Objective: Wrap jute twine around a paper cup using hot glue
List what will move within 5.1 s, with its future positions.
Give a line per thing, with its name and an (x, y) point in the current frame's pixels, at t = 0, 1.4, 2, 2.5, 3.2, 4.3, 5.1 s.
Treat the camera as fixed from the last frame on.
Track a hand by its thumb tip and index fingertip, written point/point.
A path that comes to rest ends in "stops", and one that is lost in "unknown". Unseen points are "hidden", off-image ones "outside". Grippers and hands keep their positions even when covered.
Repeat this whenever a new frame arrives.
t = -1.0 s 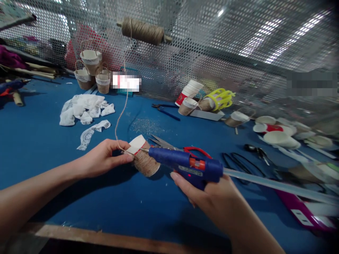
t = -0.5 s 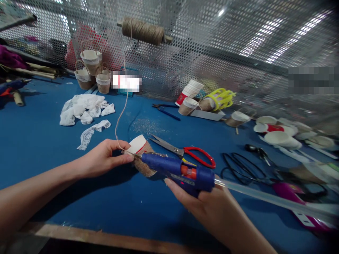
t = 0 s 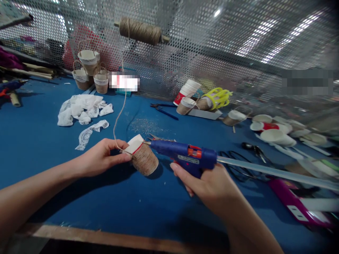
twine-wrapped paper cup: (142, 156) (139, 158) (143, 163) (141, 168) (137, 173) (143, 169) (145, 167)
blue hot glue gun: (188, 157) hidden (168, 130) stops
strand of jute twine: (119, 115) (117, 107) (135, 111) (137, 107) (137, 110) (145, 103) (141, 104)
left hand: (132, 156)/(133, 159) (132, 155)/(133, 157) (133, 161)/(132, 164) (135, 163)/(136, 165) (131, 163)/(135, 165) (128, 165)/(127, 170) (133, 166)/(134, 167)
right hand: (173, 162)/(170, 168) (134, 141)/(139, 134) (149, 140)/(150, 142) (154, 143)/(156, 147) (153, 145)/(155, 151) (151, 140)/(152, 149) (148, 138)/(148, 147)

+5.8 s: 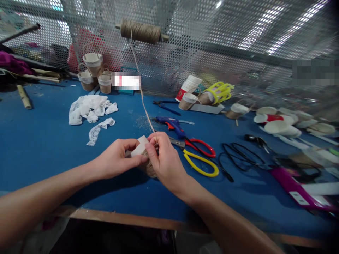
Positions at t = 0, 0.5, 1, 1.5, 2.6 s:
blue hot glue gun: (172, 125) (172, 125) (172, 125) (172, 125) (176, 112)
strand of jute twine: (143, 102) (148, 99) (145, 100) (144, 100) (132, 103)
left hand: (149, 158)/(143, 160) (147, 158)/(142, 160) (147, 157)/(142, 160) (146, 154)/(138, 160) (140, 153)/(135, 156)
right hand: (148, 142)/(151, 147) (154, 139)/(156, 144) (151, 139)/(152, 144) (151, 138)/(152, 144) (173, 125)/(175, 118)

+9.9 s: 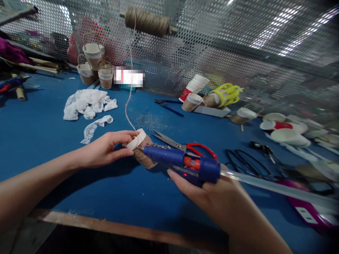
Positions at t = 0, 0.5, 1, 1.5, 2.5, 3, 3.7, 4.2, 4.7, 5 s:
twine-wrapped paper cup: (142, 149) (144, 150) (145, 150) (145, 151) (145, 150) (145, 150) (145, 154) (150, 165) (151, 167) (151, 169)
blue hot glue gun: (186, 164) (191, 153) (189, 149) (192, 152) (179, 129) (176, 123) (177, 126) (178, 129) stops
strand of jute twine: (127, 104) (128, 103) (129, 103) (128, 103) (128, 100) (128, 96) (133, 93) (149, 89) (155, 86) (154, 87)
left hand: (134, 152)/(138, 154) (134, 154)/(138, 154) (134, 154)/(138, 155) (135, 154)/(137, 156) (135, 152)/(137, 153) (134, 150)/(131, 154) (136, 153)/(135, 155) (138, 161)/(138, 164) (138, 164)/(140, 167) (137, 166)/(140, 169)
right hand: (186, 174)/(170, 174) (178, 157)/(179, 170) (174, 154)/(184, 172) (178, 157)/(180, 171) unknown

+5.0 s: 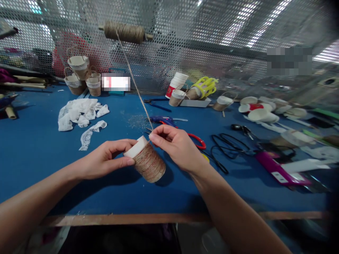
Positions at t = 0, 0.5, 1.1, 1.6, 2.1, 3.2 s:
twine-wrapped paper cup: (147, 160) (148, 161) (147, 157) (141, 156) stops
right hand: (149, 135)/(151, 138) (148, 135)/(151, 138) (150, 132)/(151, 139) (145, 137)/(145, 140) stops

